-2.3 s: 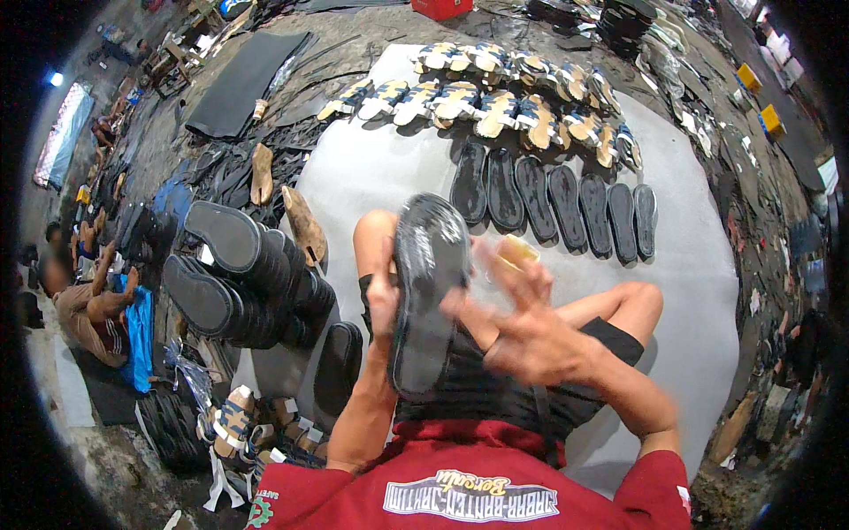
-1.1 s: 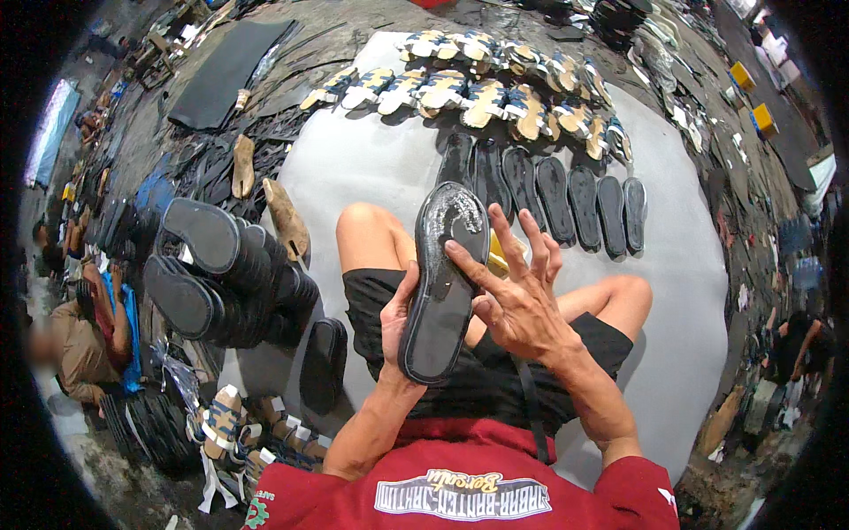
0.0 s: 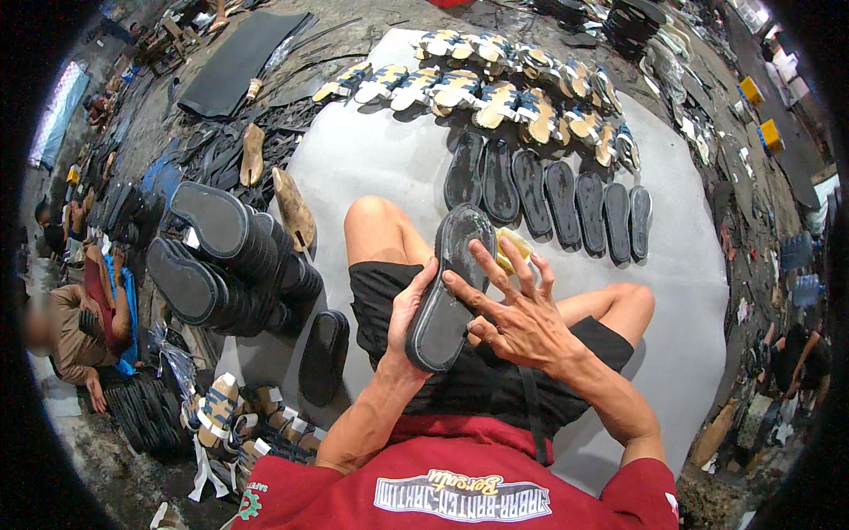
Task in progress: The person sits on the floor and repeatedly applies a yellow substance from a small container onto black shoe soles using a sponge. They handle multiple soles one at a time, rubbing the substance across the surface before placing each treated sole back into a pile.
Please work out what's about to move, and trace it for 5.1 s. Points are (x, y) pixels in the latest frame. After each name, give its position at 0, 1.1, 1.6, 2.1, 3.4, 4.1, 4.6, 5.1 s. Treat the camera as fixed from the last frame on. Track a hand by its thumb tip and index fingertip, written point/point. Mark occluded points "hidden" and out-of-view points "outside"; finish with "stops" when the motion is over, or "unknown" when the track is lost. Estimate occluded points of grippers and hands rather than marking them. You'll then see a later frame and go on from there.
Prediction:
black shoe sole: (448, 288) (458, 297) (463, 312) (443, 302) (434, 347) (393, 288) (385, 289) (457, 290)
left hand: (423, 262)/(460, 255) (427, 285)/(462, 264) (451, 295)/(483, 281) (376, 284)/(404, 235) (405, 258)/(457, 250) (351, 234)/(404, 225) (353, 271)/(402, 252) (420, 261)/(477, 256)
right hand: (466, 325)/(449, 280) (452, 371)/(419, 342) (476, 380)/(437, 370) (439, 349)/(471, 239) (456, 315)/(430, 269) (531, 238)/(514, 210) (527, 251)/(519, 243) (553, 258)/(484, 253)

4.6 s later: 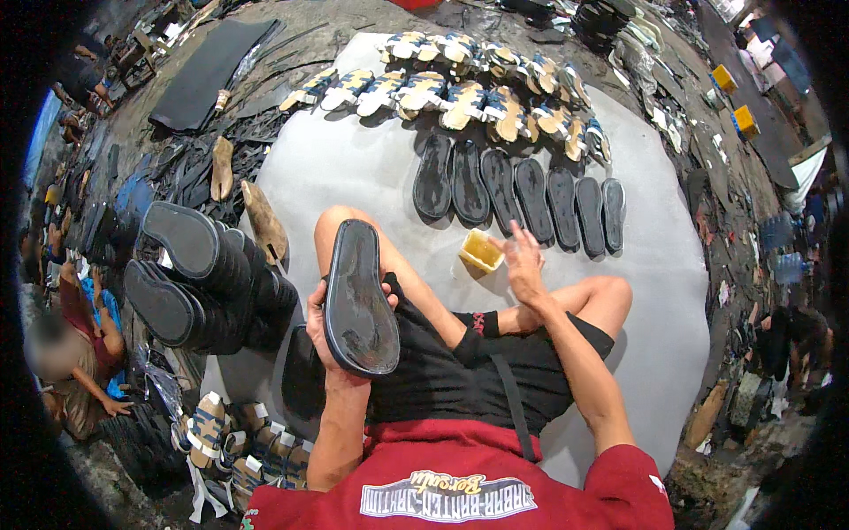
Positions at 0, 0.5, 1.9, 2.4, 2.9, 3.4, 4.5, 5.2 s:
black shoe sole: (358, 298) (428, 296) (422, 302) (432, 310) (418, 298) (407, 287) (393, 176) (399, 171)
left hand: (325, 283)/(372, 260) (391, 268)/(447, 261) (385, 275)/(430, 263) (390, 299)/(422, 273) (379, 268)/(418, 264) (377, 267)/(419, 259) (382, 160)/(385, 151) (324, 292)/(310, 285)
right hand: (501, 251)/(492, 242) (523, 258)/(454, 257) (423, 356)/(393, 314) (423, 384)/(383, 355) (440, 366)/(404, 345) (424, 356)/(395, 327) (612, 305)/(589, 290) (553, 272)/(536, 260)

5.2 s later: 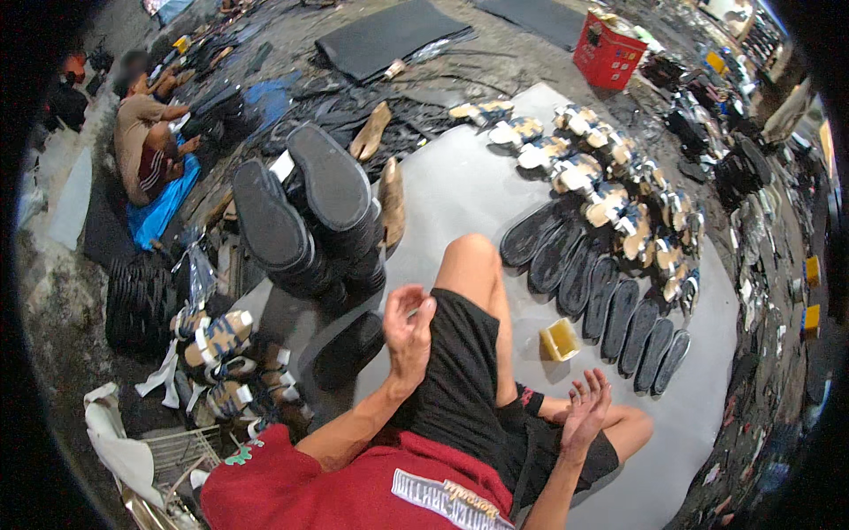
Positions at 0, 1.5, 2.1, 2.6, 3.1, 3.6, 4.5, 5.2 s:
black shoe sole: (348, 350) (458, 327) (514, 361) (513, 368) (507, 373) (493, 373) (484, 368) (473, 322)
left hand: (427, 300)/(417, 286) (428, 286)/(476, 281) (520, 366)/(527, 304) (522, 347)/(531, 298) (517, 324)/(542, 310) (518, 306)/(555, 316) (509, 302)/(554, 318) (449, 286)/(511, 304)
right hand: (607, 386)/(597, 369) (674, 358)/(631, 331) unknown

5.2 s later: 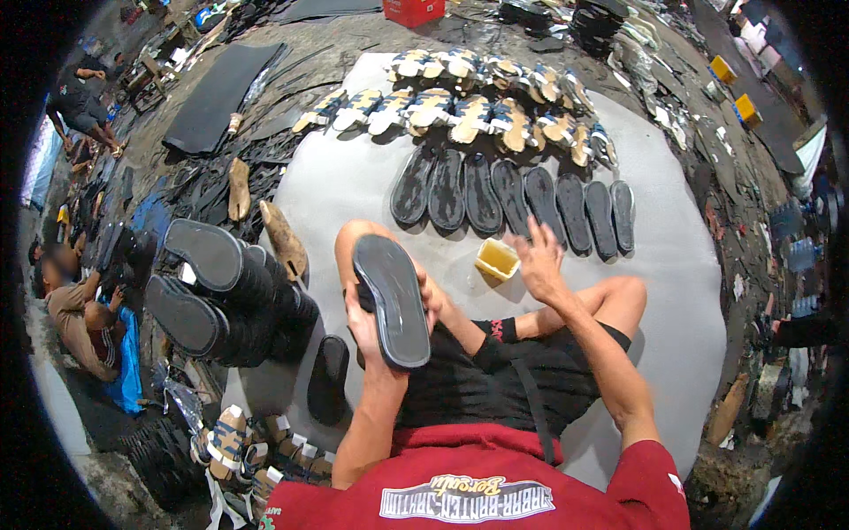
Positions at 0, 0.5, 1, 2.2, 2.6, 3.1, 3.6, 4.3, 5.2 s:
black shoe sole: (391, 299) (393, 287) (439, 272) (442, 298) (450, 308) (433, 307) (441, 334) (428, 353) (409, 309)
left hand: (347, 283)/(410, 263) (362, 284)/(404, 264) (402, 273)/(439, 256) (409, 286)/(438, 270) (432, 298)/(459, 277) (374, 280)/(392, 237) (392, 277)/(417, 233) (400, 264)/(445, 243) (350, 285)/(398, 269)
right hand: (515, 249)/(505, 238) (530, 254)/(529, 246) (452, 334)/(434, 286) (450, 371)/(416, 336) (468, 378)/(430, 356) (434, 344)/(454, 241) (439, 319)/(426, 259) (455, 312)/(428, 271) (503, 259)/(497, 249)

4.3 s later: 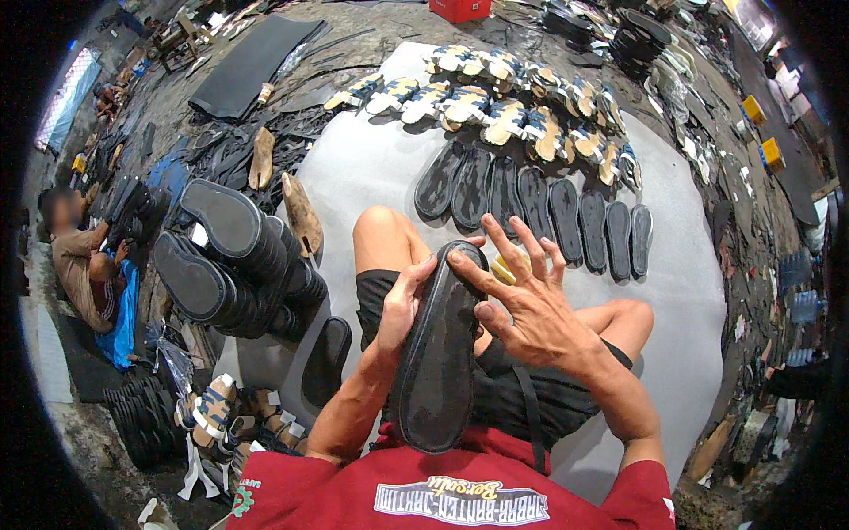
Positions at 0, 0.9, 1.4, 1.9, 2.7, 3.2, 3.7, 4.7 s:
black shoe sole: (440, 347) (424, 301) (408, 290) (456, 302) (450, 309) (449, 307) (448, 306) (444, 298)
left hand: (427, 253)/(473, 239) (369, 268)/(420, 259) (368, 275)/(418, 261) (416, 274)/(474, 267) (418, 276)/(466, 273) (421, 274)/(466, 268) (423, 273)/(464, 266) (412, 265)/(458, 265)
right hand: (474, 310)/(453, 264) (521, 265)/(516, 254) (547, 262)/(533, 263) (516, 285)/(484, 250) (472, 307)/(463, 258) (459, 328)/(444, 282) (446, 361)/(423, 318) (457, 367)/(432, 331)

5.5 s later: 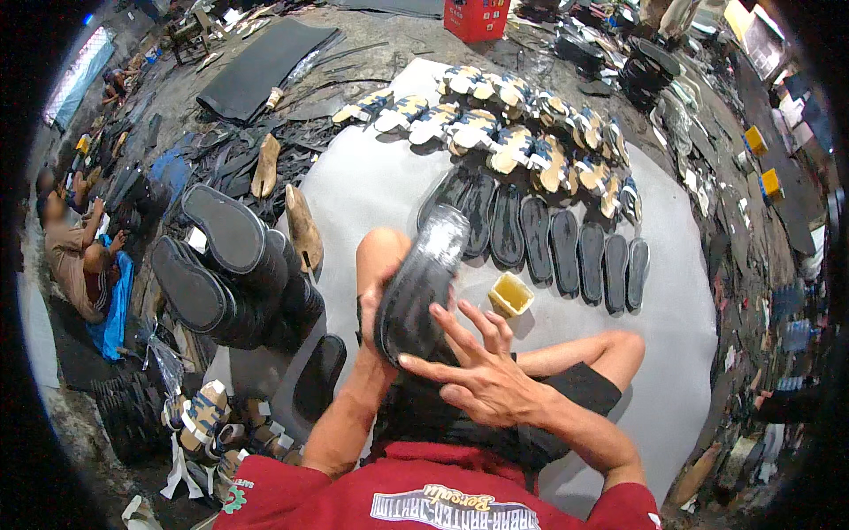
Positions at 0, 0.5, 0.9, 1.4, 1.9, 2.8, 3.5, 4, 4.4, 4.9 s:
black shoe sole: (422, 288) (399, 187) (411, 198) (416, 190) stops
black shoe sole: (318, 378) (318, 378) (318, 378) (318, 378) (306, 366) (468, 357) (463, 346) (470, 360) (469, 366) (445, 360)
left hand: (381, 258)/(433, 255) (381, 171)/(394, 173) (397, 170)/(401, 175) (356, 301)/(344, 289) (323, 401)/(274, 380) (410, 305)/(476, 293) (430, 337)/(459, 302) (440, 314)/(462, 283) (439, 298)/(481, 287) (424, 285)/(476, 283)
right hand: (455, 362)/(434, 328) (627, 354)/(609, 334) (621, 358)/(602, 340) (573, 331)/(564, 313) (512, 307)/(515, 289) (570, 312)/(510, 287) (467, 347)/(482, 283) (468, 336)/(477, 279) (476, 333)/(475, 279) (470, 352)/(457, 300)

